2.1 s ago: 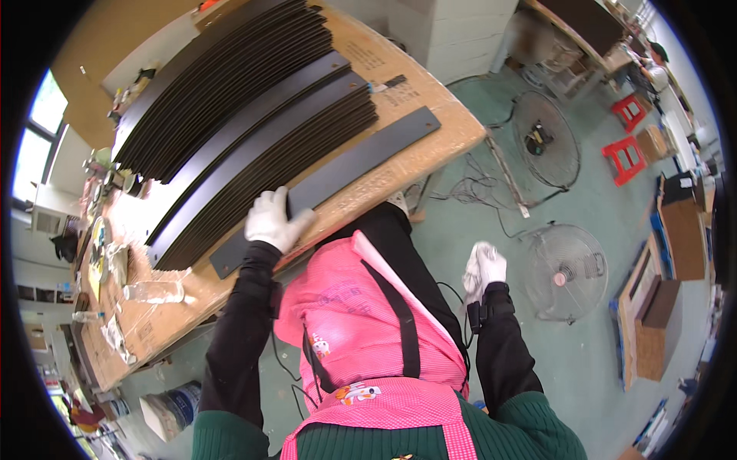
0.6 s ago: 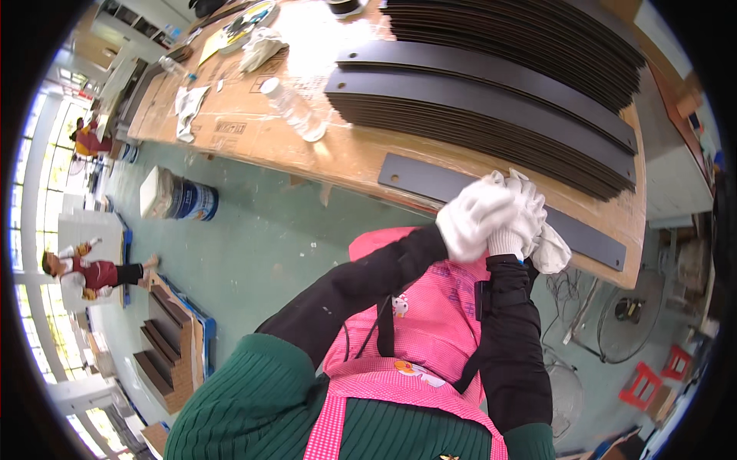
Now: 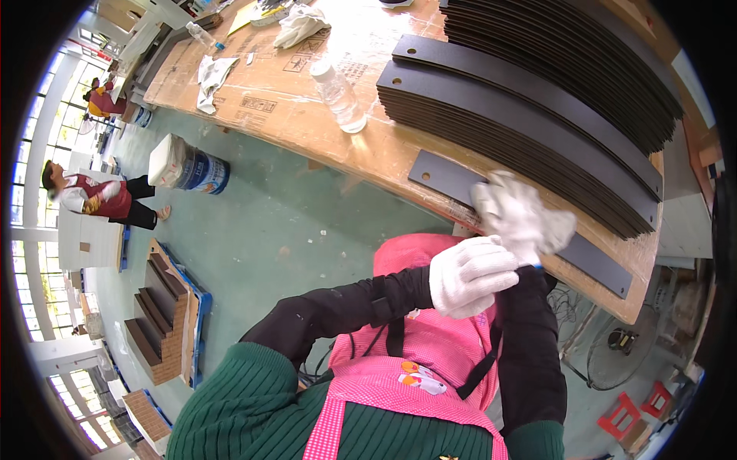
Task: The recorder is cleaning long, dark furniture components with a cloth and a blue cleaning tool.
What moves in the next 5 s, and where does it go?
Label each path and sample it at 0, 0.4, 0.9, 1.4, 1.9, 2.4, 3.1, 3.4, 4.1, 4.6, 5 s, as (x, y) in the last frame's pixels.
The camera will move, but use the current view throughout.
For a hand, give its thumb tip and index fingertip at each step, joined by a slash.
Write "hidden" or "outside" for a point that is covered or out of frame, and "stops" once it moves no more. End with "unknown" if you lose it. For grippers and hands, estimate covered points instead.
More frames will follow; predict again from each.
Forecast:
long dark board with end holes: (524, 221) (527, 224) (488, 210) (470, 214) (465, 219) (458, 215) stops
off-white cleaning cloth: (518, 212) (604, 244) (550, 196) (561, 206) stops
blue block-shaped cleaning tool: hidden hidden hidden hidden (626, 195) (649, 212) (590, 328) (593, 311) (589, 306) (571, 323) (580, 321)
left hand: (486, 288)/(513, 274) (530, 251)/(537, 203) (481, 227)/(487, 187) (451, 224)/(470, 183) (482, 236)/(498, 208) (477, 240)/(491, 202) (477, 240)/(494, 201) (474, 243)/(491, 201) stops
right hand: (486, 204)/(492, 182) (587, 244)/(593, 228) (526, 194)/(536, 176) (658, 244)/(656, 244) (632, 194)/(631, 201) (643, 216)/(648, 212) (587, 327)/(594, 323) (586, 310)/(597, 305) (584, 302)/(591, 299) (566, 321)/(574, 317) (574, 320)/(583, 316)

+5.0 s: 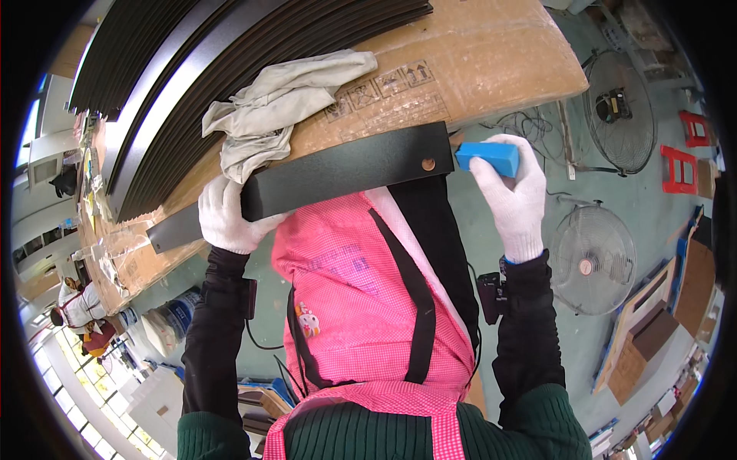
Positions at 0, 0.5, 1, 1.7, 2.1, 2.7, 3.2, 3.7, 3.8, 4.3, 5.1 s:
long dark board with end holes: (280, 189) (343, 138) (326, 137) hidden hidden hidden hidden (371, 103) (347, 113) (327, 97) (336, 125)
blue block-shaped cleaning tool: (487, 158) (558, 196) (252, 187) (198, 228) (206, 241) (183, 180) (179, 177) (329, 154) (297, 211) (381, 237) (437, 210)
left hand: (283, 210)/(241, 174) (375, 160)/(334, 118) (378, 140)/(351, 95) unknown
right hand: (475, 165)/(488, 146) (554, 197)/(556, 182) (255, 203)/(239, 160) (206, 229)/(193, 222) (211, 243)/(201, 235) (190, 189)/(177, 173) (184, 186)/(173, 170) (329, 142)/(295, 131) (305, 201)/(273, 192) (398, 240)/(364, 221) (452, 200)/(430, 201)

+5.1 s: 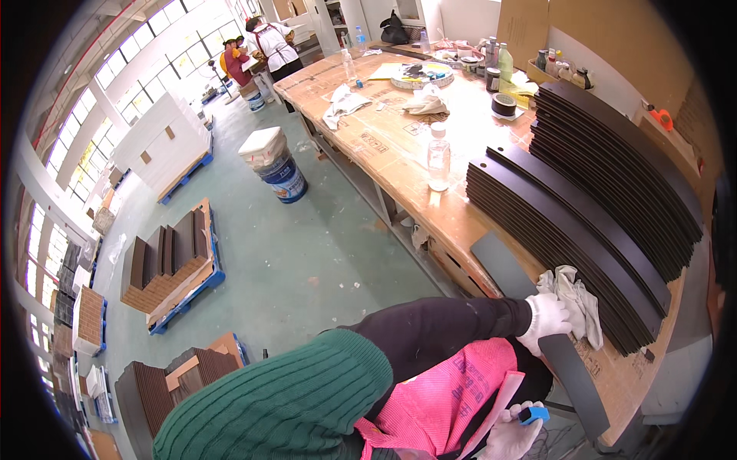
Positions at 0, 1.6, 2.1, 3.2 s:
blue block-shaped cleaning tool: (533, 415) (524, 399) stops
right hand: (541, 419)/(540, 409) (534, 396)/(534, 372) (533, 399)/(536, 374) (535, 406)/(535, 387)

